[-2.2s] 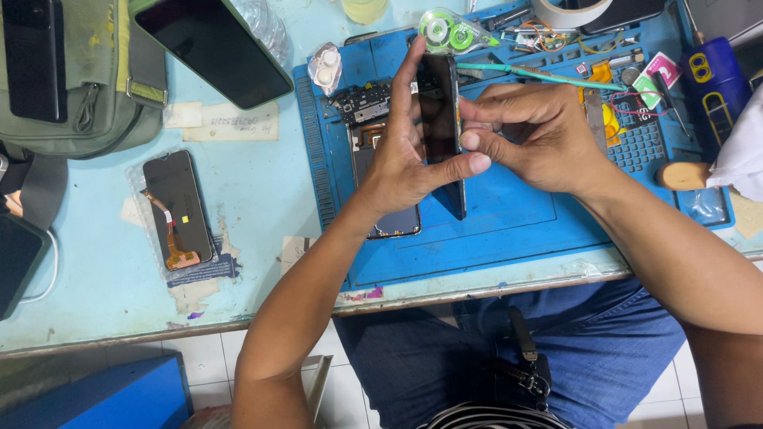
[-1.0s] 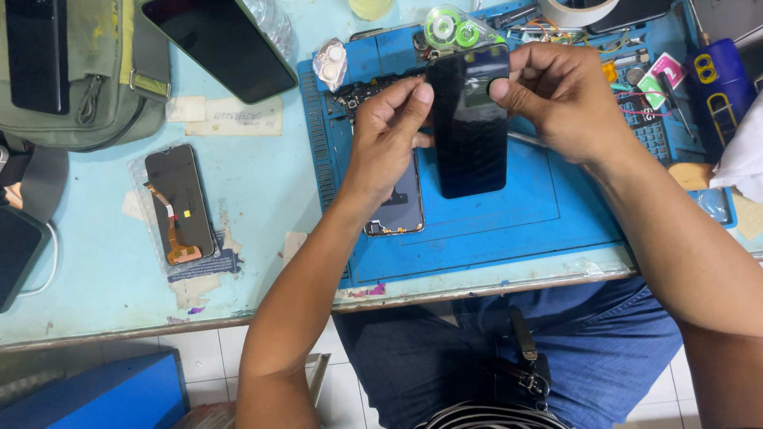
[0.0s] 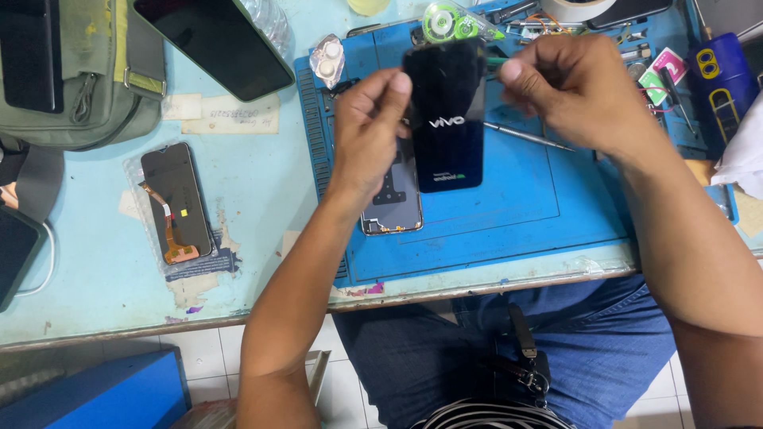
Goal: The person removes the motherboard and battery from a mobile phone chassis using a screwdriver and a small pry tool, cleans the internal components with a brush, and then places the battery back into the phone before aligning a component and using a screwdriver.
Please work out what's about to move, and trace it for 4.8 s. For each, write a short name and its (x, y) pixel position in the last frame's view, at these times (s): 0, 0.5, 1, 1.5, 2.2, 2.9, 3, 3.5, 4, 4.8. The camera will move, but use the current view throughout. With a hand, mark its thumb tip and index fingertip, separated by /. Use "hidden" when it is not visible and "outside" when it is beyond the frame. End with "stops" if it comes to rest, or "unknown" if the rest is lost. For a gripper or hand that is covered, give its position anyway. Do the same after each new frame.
black Vivo phone: (447, 117) (474, 156) (475, 164) stops
black motherboard cover plate: (341, 92) (341, 92) (341, 92) (344, 96) (348, 102) (428, 116) (438, 114) (440, 95) (438, 96) (446, 98)
red-capped precision screwdriver: (515, 133) (547, 110) (538, 123) stops
left hand: (407, 78)/(418, 72) (439, 117)/(435, 73) (446, 127)/(445, 105) (394, 89)/(389, 81) (358, 119)/(351, 91) (424, 102)/(423, 100) (430, 104)/(432, 100) (422, 98)/(422, 95) (420, 98)/(422, 86) (431, 106)/(431, 75)
right hand: (500, 73)/(507, 87) (543, 101)/(545, 83) (520, 118)/(539, 105) (516, 120)/(542, 112) (515, 117)/(540, 104) (486, 112)/(489, 98) (480, 101)/(487, 103) (497, 87)/(490, 78) (491, 98)/(495, 82) (490, 83)/(495, 68)

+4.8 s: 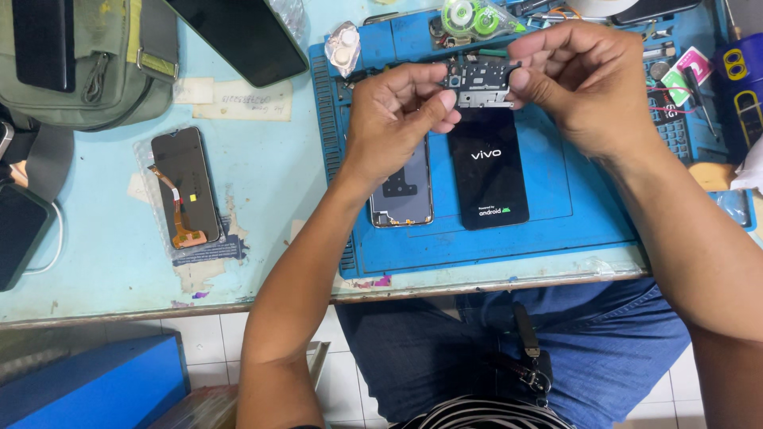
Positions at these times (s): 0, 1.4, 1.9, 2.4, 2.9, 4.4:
black motherboard cover plate: (480, 81) (482, 103) (478, 107) (428, 89) (442, 89) (436, 91)
red-capped precision screwdriver: (553, 117) (553, 117) (553, 117) (553, 117) (573, 35) (548, 76)
left hand: (448, 96)/(449, 63) (472, 113)/(471, 107) (470, 113)/(467, 109) (437, 82)/(436, 73) (460, 106)/(459, 80) (455, 106)/(450, 80)
right hand: (511, 74)/(517, 59) (491, 103)/(492, 91) (491, 89)/(493, 97) (557, 113)/(577, 96) (538, 59)/(555, 24) (510, 90)/(531, 71)

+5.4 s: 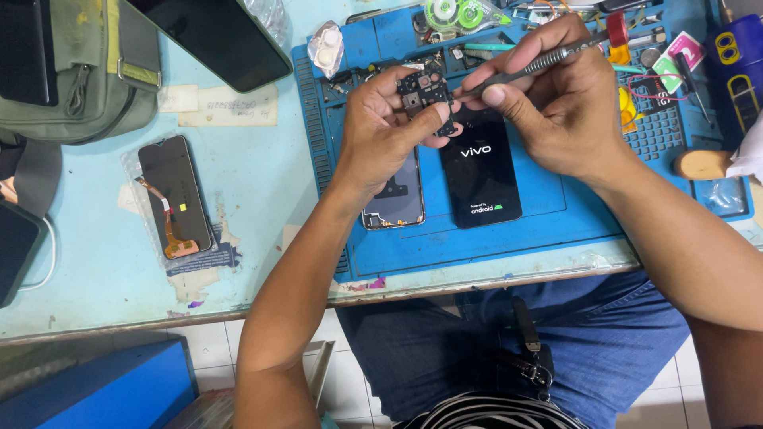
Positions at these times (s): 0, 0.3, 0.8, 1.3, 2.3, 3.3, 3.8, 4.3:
right hand: (490, 86)/(520, 57) (488, 89)/(517, 61) (494, 85)/(524, 56) (496, 89)/(525, 63) (487, 97)/(509, 82) (485, 98)/(508, 82) (494, 93)/(525, 68) (491, 93)/(520, 71)

